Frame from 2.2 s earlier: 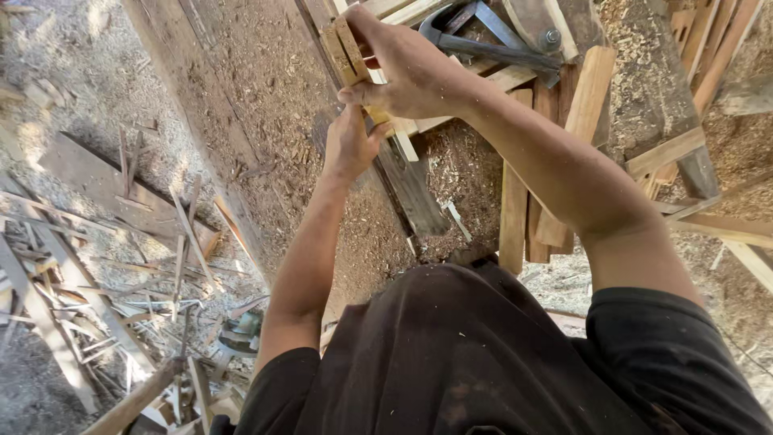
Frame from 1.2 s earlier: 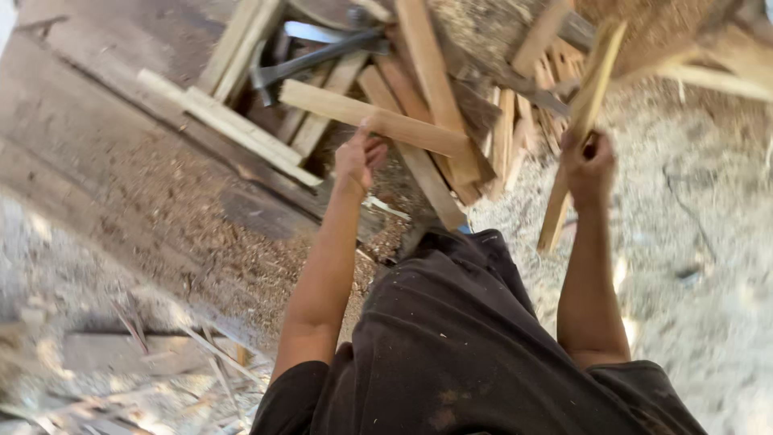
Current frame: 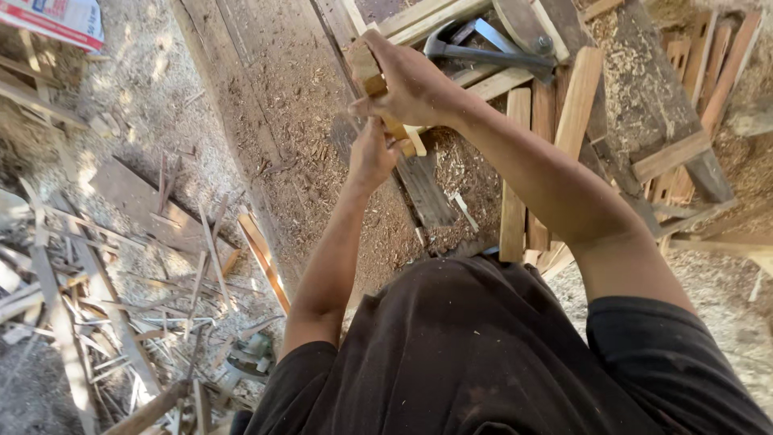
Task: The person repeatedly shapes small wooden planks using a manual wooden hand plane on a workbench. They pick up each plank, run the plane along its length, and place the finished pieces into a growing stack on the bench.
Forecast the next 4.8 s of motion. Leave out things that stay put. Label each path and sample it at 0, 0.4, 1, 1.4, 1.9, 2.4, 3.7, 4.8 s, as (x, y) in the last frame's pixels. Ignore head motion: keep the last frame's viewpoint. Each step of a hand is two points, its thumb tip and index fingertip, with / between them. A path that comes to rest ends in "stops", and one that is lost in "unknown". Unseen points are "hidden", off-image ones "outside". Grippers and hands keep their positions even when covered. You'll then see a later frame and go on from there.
light tan wooden plank: (383, 99) (368, 57) (348, 59) (368, 86) (378, 76) (364, 47) (605, 241) hidden
pale wooden plank: (515, 181) (515, 181) (515, 181) (515, 181) (515, 181) (515, 181) (504, 180) (383, 81)
left hand: (403, 140)/(374, 96) (392, 113)/(370, 78) (319, 41)/(341, 48) (385, 117)/(364, 80) (399, 127)/(378, 101) (384, 99)/(364, 68) (510, 191)/(485, 162) (403, 133)/(382, 101)
right hand: (358, 109)/(366, 63) (347, 75)/outside (355, 150)/(335, 100) (350, 75)/(348, 20) (371, 71)/(366, 33) (357, 50)/(343, 8) (634, 201)/(636, 198) (368, 92)/(371, 51)

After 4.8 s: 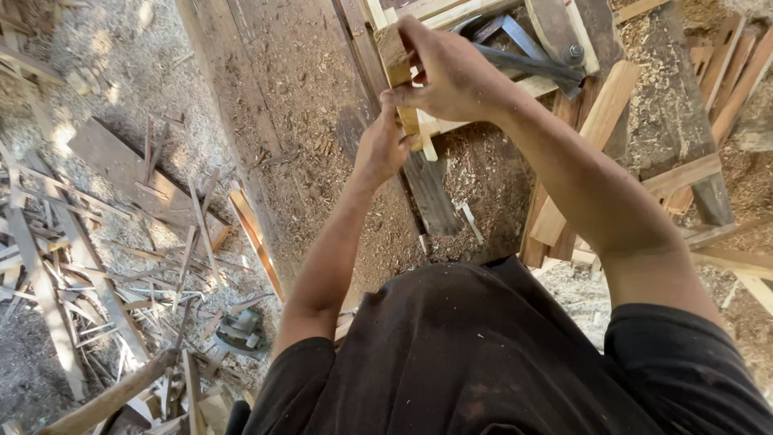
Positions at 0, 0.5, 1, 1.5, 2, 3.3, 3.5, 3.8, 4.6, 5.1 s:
pale wooden plank: (401, 87) (385, 42) (361, 98) (397, 84) (382, 54) (615, 264) hidden hidden hidden hidden
golden wooden plank: (588, 147) (588, 147) (588, 147) (588, 147) (588, 147) (550, 165) (536, 164) (424, 128) (392, 73) (380, 50)
left hand: (415, 136)/(395, 101) (399, 96)/(378, 58) (360, 71)/(372, 63) (414, 137)/(396, 111) (403, 111)/(383, 90) (501, 223)/(519, 204) (464, 237)/(501, 218) (408, 194)/(441, 188) (415, 126)/(396, 99) (388, 67)/(375, 48)
right hand: (387, 104)/(394, 58) (371, 54)/outside (403, 137)/(395, 76) (378, 112)/(390, 71) (371, 68)/(376, 24) (648, 235)/(652, 234) (665, 165)/(627, 130) (478, 84)/(430, 46) (390, 85)/(386, 37) (385, 70)/(371, 19)

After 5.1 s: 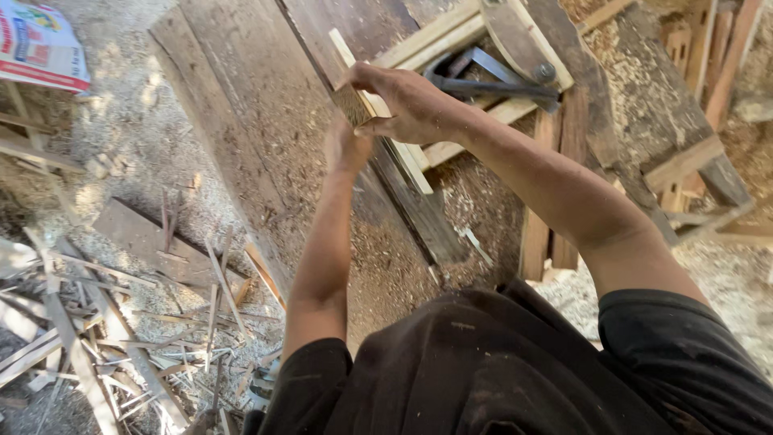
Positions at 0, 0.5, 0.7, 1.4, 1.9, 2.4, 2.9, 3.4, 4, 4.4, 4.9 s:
golden wooden plank: (359, 109) (365, 139) (375, 140) (352, 100) (611, 155) (596, 339) hidden hidden hidden hidden hidden
reddish-brown wooden plank: (540, 199) (540, 199) (540, 199) (540, 199) (540, 199) (540, 200) (519, 223) (371, 143) (352, 98) (352, 141) (369, 136)
left hand: (370, 118)/(355, 104) (385, 173)/(371, 147) (399, 180)/(374, 151) (387, 143)/(370, 128) (520, 225)/(508, 188) (538, 242)/(518, 206) (450, 259)/(490, 245) (404, 178)/(380, 149) (388, 140)/(372, 125) (327, 109)/(341, 106) (403, 172)/(384, 150)
right hand: (363, 132)/(342, 92) (368, 157)/(366, 90) (358, 158)/(362, 121) (339, 127)/(338, 89) (573, 220)/(578, 187) (593, 307)/(599, 334) (608, 174)/(550, 136) (364, 170)/(362, 132) (347, 121)/(345, 86) (374, 174)/(347, 159) (344, 160)/(343, 121)

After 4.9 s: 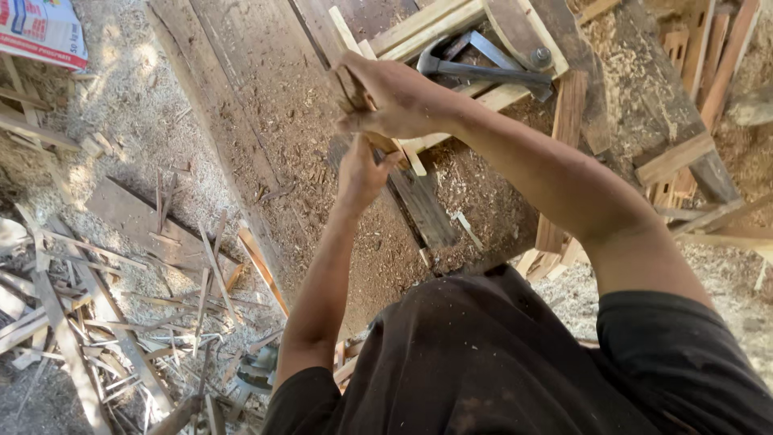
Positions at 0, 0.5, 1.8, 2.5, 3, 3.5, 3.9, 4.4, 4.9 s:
reddish-brown wooden plank: (365, 109) (354, 79) (622, 292) hidden hidden hidden hidden hidden hidden
dark brown wooden plank: (562, 151) (562, 151) (563, 182) (370, 130) (364, 87) (342, 95) (364, 121) (362, 101) (308, 88)
left hand: (397, 151)/(379, 128) (391, 129)/(368, 112) (556, 224)/(557, 197) (401, 173)/(380, 144) (391, 132)/(369, 103) (338, 75)/(345, 65) (383, 152)/(378, 124) (394, 139)/(370, 115) (362, 85)/(338, 62)
right hand: (339, 128)/(339, 91) (336, 98)/(333, 53) (648, 270)/(654, 281) (362, 159)/(361, 120) (354, 104)/(355, 64) (356, 147)/(332, 121) (353, 119)/(350, 50) (351, 112)/(353, 81) (325, 82)/(308, 55)

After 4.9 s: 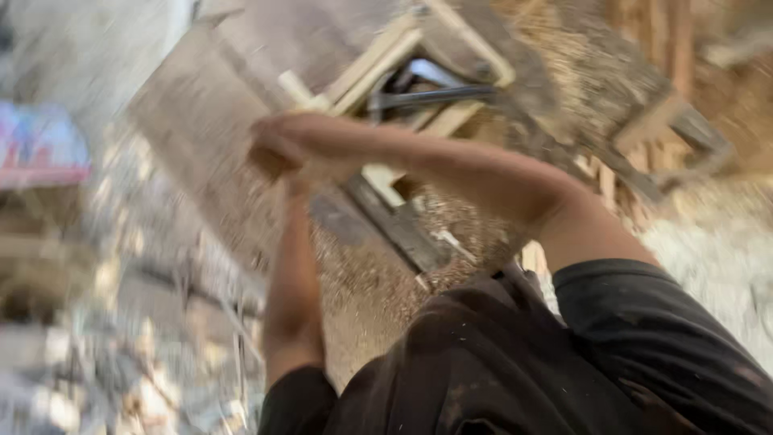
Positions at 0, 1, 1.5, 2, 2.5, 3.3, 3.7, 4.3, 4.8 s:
dark brown wooden plank: (275, 157) (536, 295) (585, 266) (585, 266) hidden hidden hidden hidden hidden
dusty brown wooden plank: (654, 331) (654, 331) (654, 331) (656, 335) (660, 349) (380, 210) (323, 159) (306, 143) (309, 145)
left hand: (321, 143)/(295, 129) (584, 320)/(555, 313) outside outside (653, 387)/(663, 382) (412, 262)/(390, 229) (374, 190)/(349, 174) (360, 173)/(321, 152) (361, 174)/(330, 159)
right hand: (278, 161)/(257, 142) outside (612, 340)/(607, 354) (635, 336)/(622, 334) (680, 425)/(650, 411) (374, 223)/(365, 183) (316, 183)/(298, 148) (302, 159)/(292, 136) (308, 160)/(298, 134)

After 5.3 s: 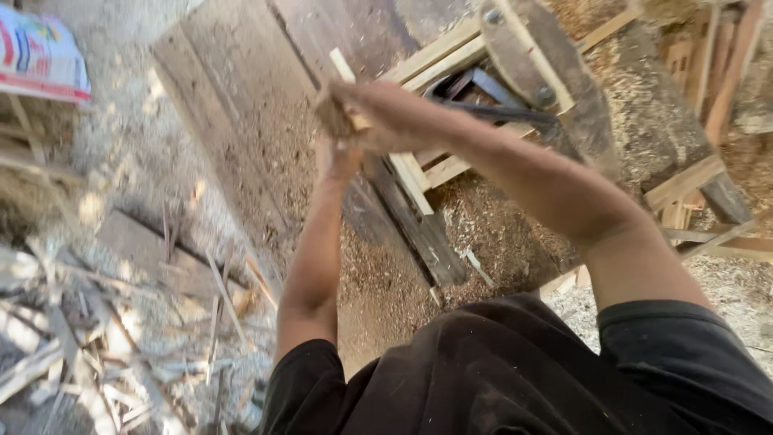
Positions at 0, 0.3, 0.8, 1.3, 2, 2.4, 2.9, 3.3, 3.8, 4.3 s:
dusty brown wooden plank: (339, 117) (338, 180) (386, 255) (377, 183) (353, 138) (335, 122) (585, 337) (548, 351) (469, 356) (440, 410)
left hand: (363, 126)/(347, 110) (327, 145)/(329, 123) (402, 260)/(386, 215) (412, 206)/(380, 172) (395, 172)/(374, 155) (391, 111)/(366, 91) (517, 393)/(516, 358) (521, 414)/(535, 376) (456, 367)/(453, 349) outside/(422, 422)
right hand: (345, 142)/(335, 120) (393, 246)/(357, 236) (374, 263)/(348, 213) (366, 212)/(342, 169) (350, 154)/(329, 112) (398, 201)/(391, 103) (560, 368)/(564, 359) (540, 390)/(547, 372) (600, 280)/(601, 271) (553, 282)/(553, 253)

